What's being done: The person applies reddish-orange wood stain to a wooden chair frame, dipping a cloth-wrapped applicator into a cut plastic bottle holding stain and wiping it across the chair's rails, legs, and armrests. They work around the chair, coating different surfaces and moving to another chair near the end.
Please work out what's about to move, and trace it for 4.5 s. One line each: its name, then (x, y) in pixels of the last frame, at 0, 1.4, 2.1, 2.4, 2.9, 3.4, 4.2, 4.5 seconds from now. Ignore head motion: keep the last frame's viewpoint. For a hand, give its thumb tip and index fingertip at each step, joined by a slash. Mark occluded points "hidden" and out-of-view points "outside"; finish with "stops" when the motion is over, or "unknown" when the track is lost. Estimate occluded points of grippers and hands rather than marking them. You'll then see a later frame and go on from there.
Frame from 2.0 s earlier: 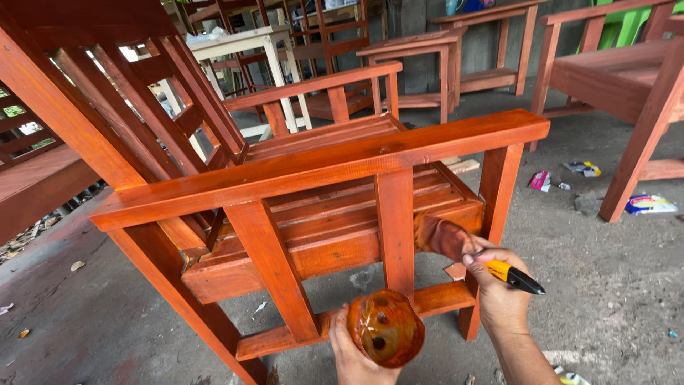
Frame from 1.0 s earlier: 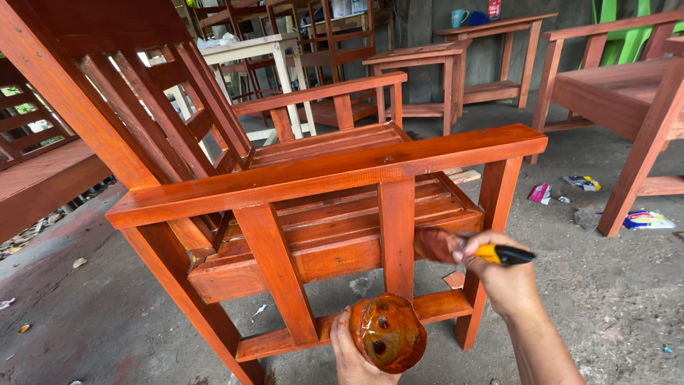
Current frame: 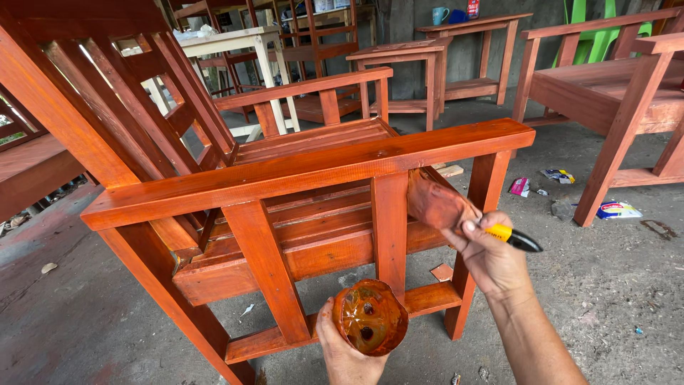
cut plastic bottle of stain: (370, 318) (377, 318) (382, 298) (377, 301) (372, 306) (373, 298) stops
cloth-wrapped applicator with yellow-black handle: (470, 219) (471, 269) (503, 265) (470, 271) (506, 257) (457, 209) (477, 193) (465, 208)
left hand: (396, 338)/(329, 297) (405, 336)/(337, 299) (410, 317)/(338, 277) (408, 320)/(338, 283) (404, 322)/(333, 289) (405, 317)/(333, 281) stops
right hand: (470, 226)/(484, 229) (458, 269)/(464, 273) (495, 264)/(499, 265) (458, 276)/(466, 274) (497, 259)/(498, 257) (462, 224)/(454, 218) (475, 210)/(468, 205) (459, 235)/(442, 220)

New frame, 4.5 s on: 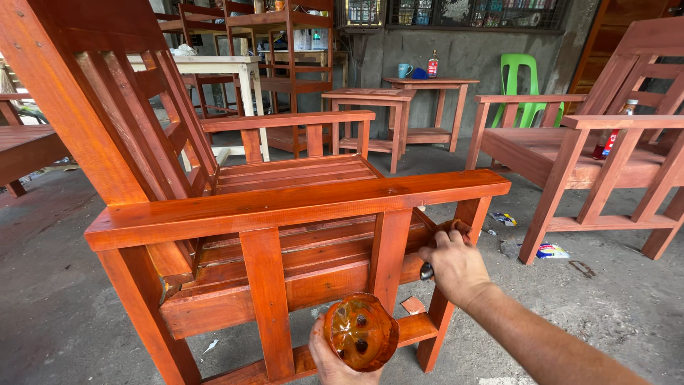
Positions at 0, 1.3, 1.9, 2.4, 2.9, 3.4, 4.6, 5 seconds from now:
cut plastic bottle of stain: (360, 333) (365, 338) (358, 331) (364, 330) (372, 326) (377, 328) (365, 333) (387, 321)
cloth-wrapped applicator with yellow-black handle: (444, 246) (466, 226) (475, 235) (441, 225) (429, 221) (453, 222) (446, 335) (502, 291)
left hand: (389, 346)/(322, 311) (396, 344)/(335, 314) (389, 349)/(318, 311) (396, 348)/(327, 312) (402, 343)/(331, 304) (407, 346)/(335, 306) (392, 344)/(321, 309) (413, 329)/(343, 298)
right hand: (438, 271)/(422, 256) (460, 232)/(461, 229) (467, 239)/(469, 240) (441, 235)/(437, 230) (432, 226)/(428, 222) (447, 232)/(448, 232) (438, 340)/(444, 332) (498, 291)/(509, 293)

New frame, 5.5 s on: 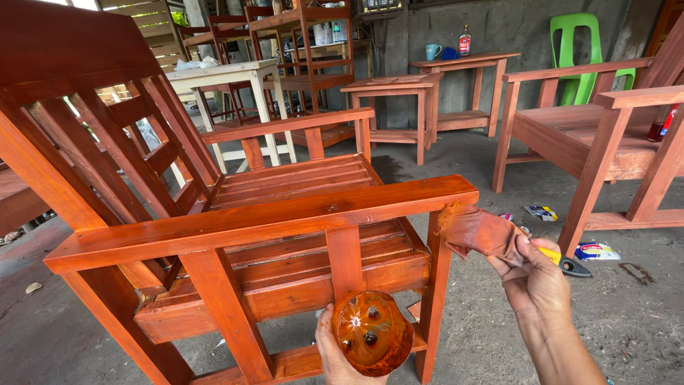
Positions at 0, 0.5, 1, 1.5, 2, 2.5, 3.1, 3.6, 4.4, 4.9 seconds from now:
cut plastic bottle of stain: (372, 333) (371, 335) (361, 335) (366, 336) (367, 341) (357, 366) (350, 367) (338, 373) (340, 378) (338, 379)
cloth-wrapped applicator with yellow-black handle: (515, 244) (480, 275) (447, 277) (482, 276) (460, 354) outside (458, 364) outside outside outside
left hand: (401, 345)/(328, 306) (388, 340)/(327, 308) (379, 342)/(315, 308) (396, 354)/(323, 310) (394, 360)/(328, 317) outside/(317, 338) (340, 369)/(316, 340) outside/(296, 349) outside/(298, 352) outside/(295, 352)
right hand: (525, 239)/(537, 239) (491, 269)/(501, 271) (435, 276)/(445, 280) (477, 288)/(477, 291) (459, 375)/(458, 372) outside (464, 378)/(457, 372) outside outside outside

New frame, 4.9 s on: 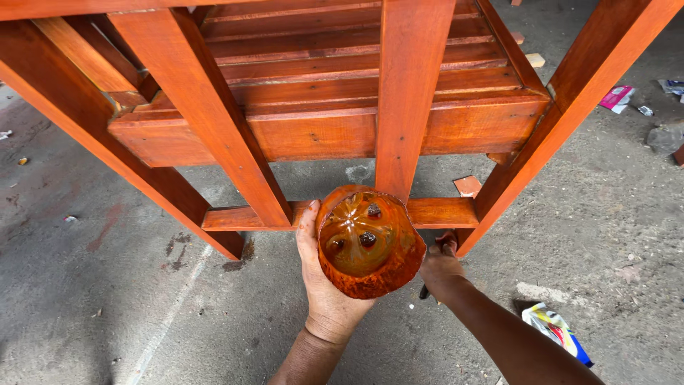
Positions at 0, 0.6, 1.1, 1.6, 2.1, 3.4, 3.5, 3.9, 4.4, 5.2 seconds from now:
cut plastic bottle of stain: (369, 241) (354, 241) (365, 241) (365, 243) (359, 244) (322, 212) (301, 188) (266, 177) (295, 201) (291, 223)
cloth-wrapped applicator with yellow-black handle: (436, 267) (429, 265) (444, 263) (440, 264) (447, 263) (492, 208) (478, 202) (483, 232) (378, 262) (367, 222)
left hand: (404, 269)/(318, 202) (390, 271)/(306, 204) (387, 268)/(315, 201) (401, 277)/(313, 204) (391, 276)/(306, 205) (352, 236)/(276, 177) (345, 217)/(246, 161) (290, 205)/(202, 141) (331, 234)/(239, 164) (314, 251)/(252, 183)
right hand: (436, 274)/(435, 264) (449, 256)/(442, 248) (449, 269)/(446, 261) (454, 265)/(453, 251) (452, 270)/(451, 260) (476, 216)/(477, 214) (464, 213)/(464, 213) (475, 226)/(488, 225) (369, 249)/(374, 251) (345, 235)/(358, 213)

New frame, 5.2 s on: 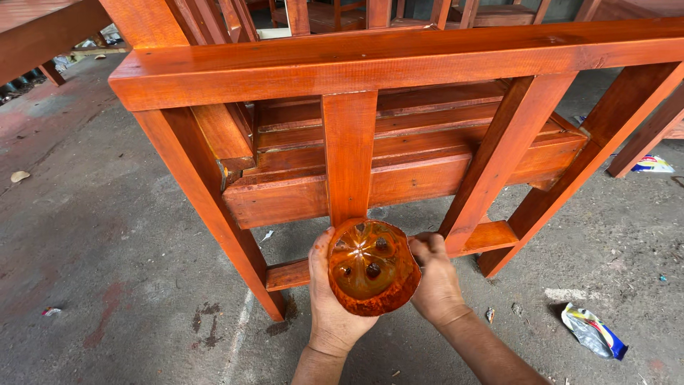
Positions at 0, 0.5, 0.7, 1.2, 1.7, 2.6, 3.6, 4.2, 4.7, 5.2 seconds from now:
cut plastic bottle of stain: (373, 266) (350, 264) (346, 263) (382, 283) (390, 279) (390, 268) (372, 274) (343, 262) (334, 259) (332, 256)
cloth-wrapped applicator with yellow-black handle: (417, 257) (387, 232) (387, 221) (441, 228) (432, 303) (419, 287) (477, 254) (396, 255) (405, 271) (392, 257)
left hand: (397, 291)/(331, 233) (366, 278)/(319, 230) (364, 278)/(313, 227) (400, 310)/(348, 244) (404, 302)/(358, 239) (389, 292)/(351, 239) (381, 316)/(338, 248) (372, 300)/(319, 239) (368, 296)/(314, 238) (366, 292)/(306, 234)
right hand: (398, 272)/(405, 250) (386, 256)/(388, 227) (396, 236)/(398, 224) (425, 235)/(429, 229) (431, 317)/(423, 317) (405, 308)/(402, 273) (467, 269)/(461, 260) (405, 269)/(387, 253) (407, 291)/(397, 274) (402, 267)/(394, 249)

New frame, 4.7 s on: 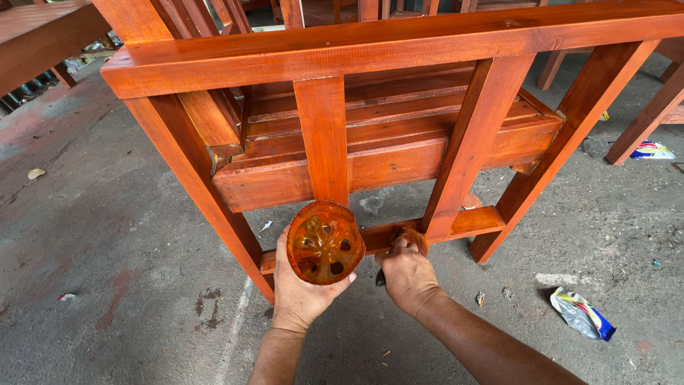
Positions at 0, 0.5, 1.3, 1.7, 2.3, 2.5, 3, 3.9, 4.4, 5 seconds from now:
cut plastic bottle of stain: (325, 243) (323, 240) (303, 236) (280, 236) (278, 233) (276, 234) (282, 227) (278, 230) (288, 228) (277, 234)
cloth-wrapped applicator with yellow-black handle: (398, 257) (385, 243) (391, 245) (402, 221) (402, 251) (404, 236) (401, 248) (396, 228) (397, 260) (387, 252)
left hand: (357, 278)/(306, 224) (356, 274)/(298, 220) (342, 266)/(284, 220) (323, 262)/(261, 224) (321, 257)/(261, 223) (319, 257)/(259, 224) (325, 249)/(267, 217) (324, 253)/(264, 219) (330, 252)/(266, 218) (320, 257)/(259, 224)
right hand: (399, 275)/(389, 260) (395, 252)/(387, 236) (394, 252)/(389, 242) (401, 228)/(398, 222) (401, 244)/(403, 242) (405, 231)/(405, 228) (400, 242)/(403, 240) (392, 226)/(396, 219) (395, 258)/(396, 254) (383, 250)/(385, 247)

